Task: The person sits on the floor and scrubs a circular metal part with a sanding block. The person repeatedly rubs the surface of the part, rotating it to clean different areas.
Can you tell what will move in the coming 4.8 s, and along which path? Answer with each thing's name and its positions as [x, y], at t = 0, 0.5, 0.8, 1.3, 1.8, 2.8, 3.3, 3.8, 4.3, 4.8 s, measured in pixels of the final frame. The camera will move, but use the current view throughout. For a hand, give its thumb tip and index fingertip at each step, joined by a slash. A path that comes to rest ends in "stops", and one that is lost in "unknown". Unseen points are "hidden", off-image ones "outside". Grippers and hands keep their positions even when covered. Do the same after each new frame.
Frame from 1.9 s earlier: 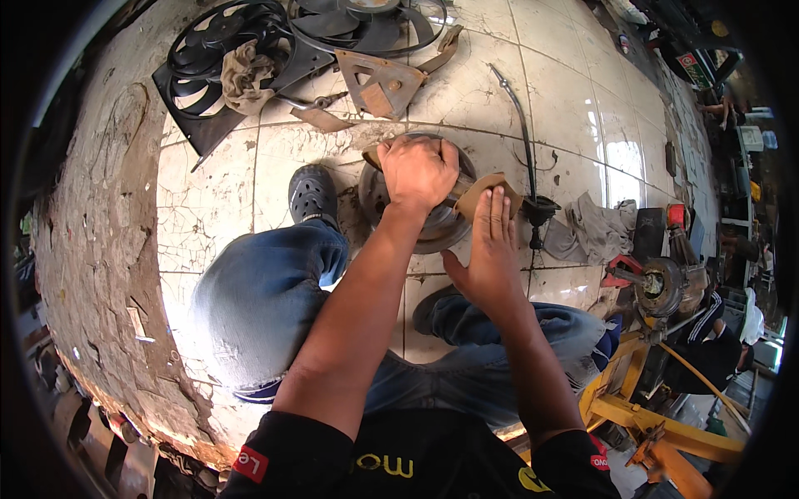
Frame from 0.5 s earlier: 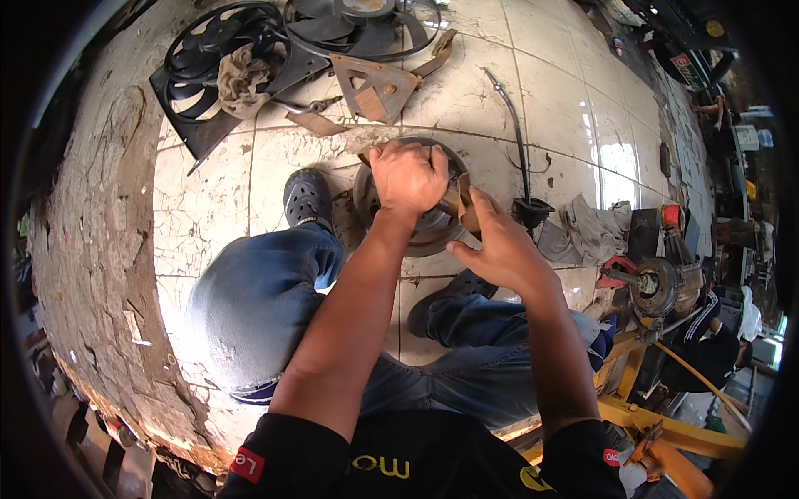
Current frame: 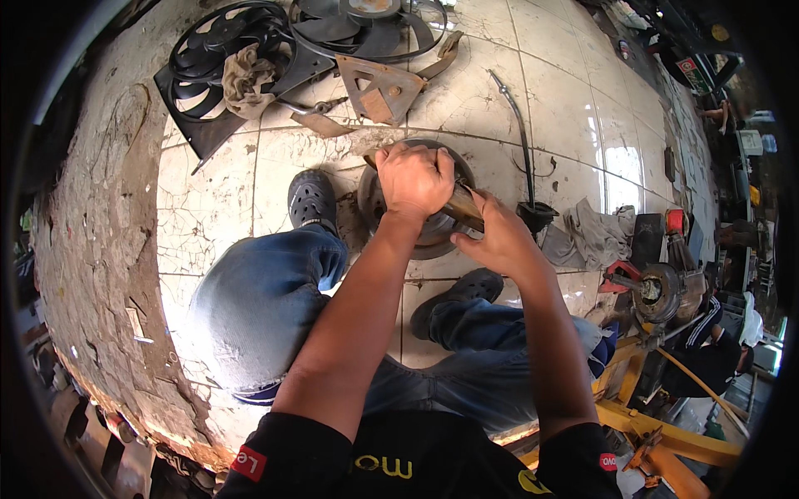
left hand: [439, 152]/[431, 167] [435, 151]/[426, 166] [436, 152]/[429, 166] [437, 153]/[428, 168] [440, 153]/[432, 167] [441, 151]/[433, 165] [442, 152]/[433, 167] [434, 151]/[423, 166] [430, 155]/[421, 167] [421, 152]/[412, 165]
right hand: [456, 241]/[477, 194] [456, 248]/[472, 198] [460, 254]/[478, 206] [452, 258]/[474, 195] [453, 253]/[478, 189] [457, 254]/[490, 189] [455, 259]/[485, 190] [463, 246]/[479, 194] [476, 243]/[483, 212] [455, 233]/[463, 191]

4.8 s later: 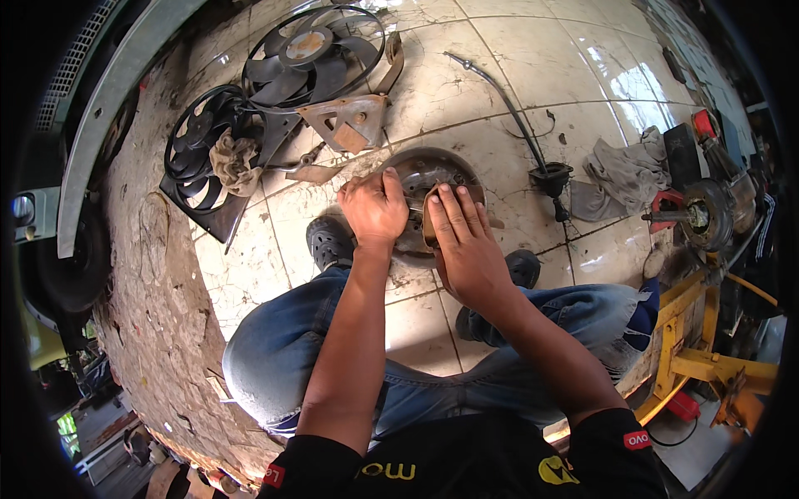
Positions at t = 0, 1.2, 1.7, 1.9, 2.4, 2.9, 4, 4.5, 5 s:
brown piece of sandpaper: [449, 212] [452, 206] [473, 220] [456, 207] [448, 207] [463, 202] [479, 188] [466, 188] [469, 186]
right hand: [448, 239]/[437, 195] [444, 244]/[455, 182] [467, 258]/[475, 201] [445, 253]/[450, 196] [430, 250]/[448, 190] [450, 242]/[472, 183] [445, 246]/[473, 182] [437, 237]/[457, 177] [438, 244]/[455, 183]

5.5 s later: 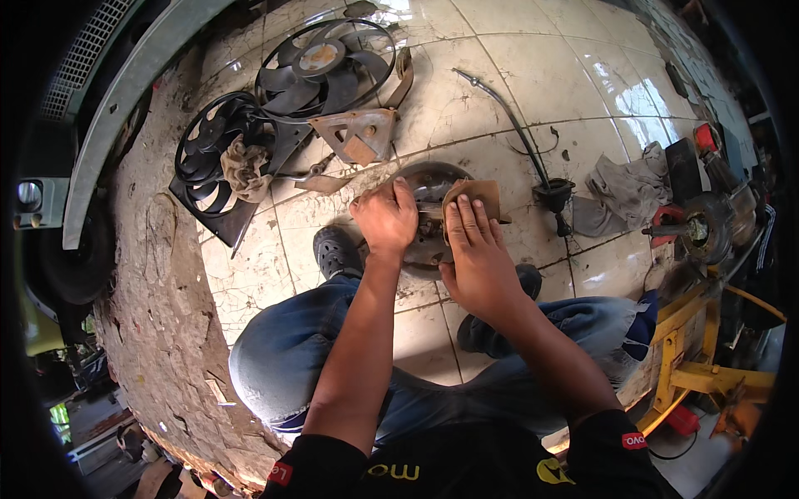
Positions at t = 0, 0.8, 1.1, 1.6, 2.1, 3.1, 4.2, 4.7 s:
round metal brake backing plate: [426, 213] [427, 219] [425, 219] [424, 224] stops
brown piece of sandpaper: [471, 205] [458, 213] [453, 222] stops
left hand: [398, 181]/[399, 196] [392, 182]/[392, 199] [393, 185]/[395, 202] [396, 188]/[398, 201] [393, 192]/[394, 208] [396, 200]/[400, 216] [396, 192]/[398, 207] [396, 191]/[399, 206]
right hand: [452, 255]/[461, 201] [459, 253]/[451, 208] [462, 249]/[453, 206] [451, 245]/[441, 207] [447, 253]/[441, 205] [445, 260]/[438, 211] [453, 256]/[447, 214] [448, 253]/[450, 211]

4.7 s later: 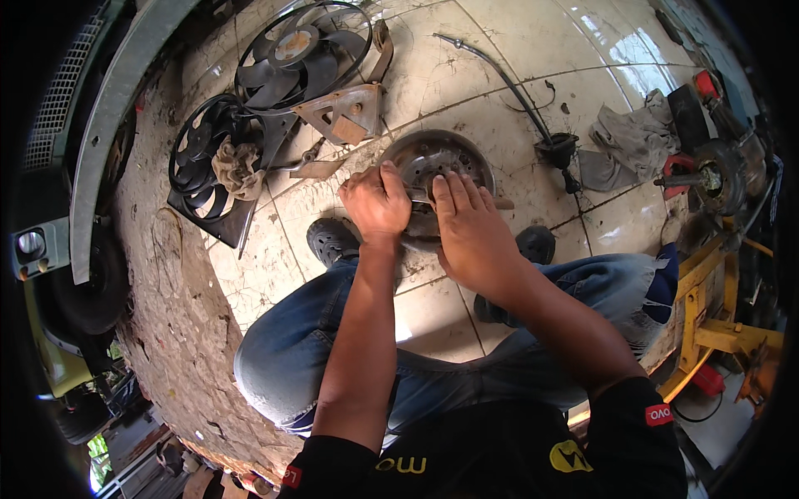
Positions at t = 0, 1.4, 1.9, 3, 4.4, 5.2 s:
brown piece of sandpaper: [446, 192] [443, 192] [447, 186] [459, 176] [458, 180] [447, 178]
right hand: [449, 223]/[445, 179] [434, 242]/[435, 179] [445, 232]/[441, 173] [462, 243]/[454, 177] [453, 232]/[444, 185] [452, 222]/[442, 175]

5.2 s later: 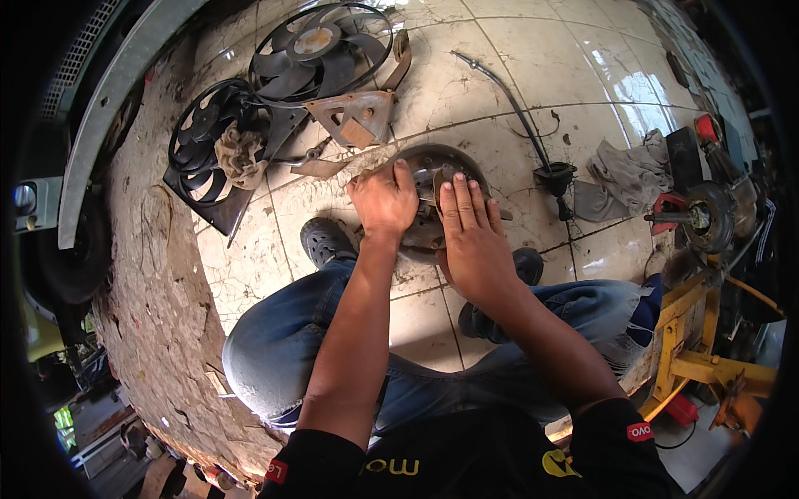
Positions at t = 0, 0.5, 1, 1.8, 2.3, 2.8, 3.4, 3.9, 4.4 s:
brown piece of sandpaper: [454, 192] [452, 189] [479, 176] [453, 194] [458, 197] [450, 202] [446, 208] [442, 209] [441, 215]
left hand: [399, 161]/[397, 177] [400, 160]/[397, 174] [395, 166]/[396, 179] [397, 164]/[397, 178] [396, 164]/[397, 179] [398, 169]/[399, 184] [395, 172]/[397, 191] [390, 175]/[392, 195] [389, 179]/[394, 202]
right hand: [454, 235]/[451, 188] [449, 234]/[448, 186] [482, 197]/[476, 176] [434, 241]/[439, 181] [425, 255]/[439, 194] [423, 240]/[442, 180] [422, 252]/[437, 196] [421, 257]/[438, 200] [417, 264]/[432, 202]

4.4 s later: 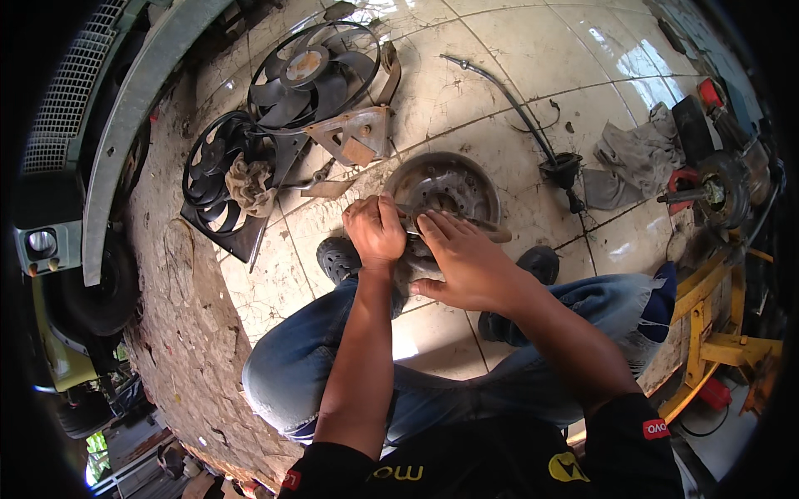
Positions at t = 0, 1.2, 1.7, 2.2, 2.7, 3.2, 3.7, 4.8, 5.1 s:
brown piece of sandpaper: [437, 227] [441, 222] [444, 228] [442, 223] [444, 216] [437, 226] [434, 245] [442, 217] [447, 218]
left hand: [386, 196]/[395, 218] [385, 192]/[396, 214] [385, 197]/[395, 218] [385, 195]/[394, 215] [386, 194]/[396, 214] [383, 200]/[396, 222] [375, 220]/[390, 239] [382, 192]/[395, 213] [392, 186]/[399, 205]
right hand: [418, 278]/[428, 215] [432, 284]/[442, 218] [429, 281]/[436, 216] [427, 279]/[438, 209] [434, 280]/[446, 209] [427, 293]/[435, 222] [420, 304]/[428, 244] [419, 265]/[425, 208] [426, 271]/[434, 208]

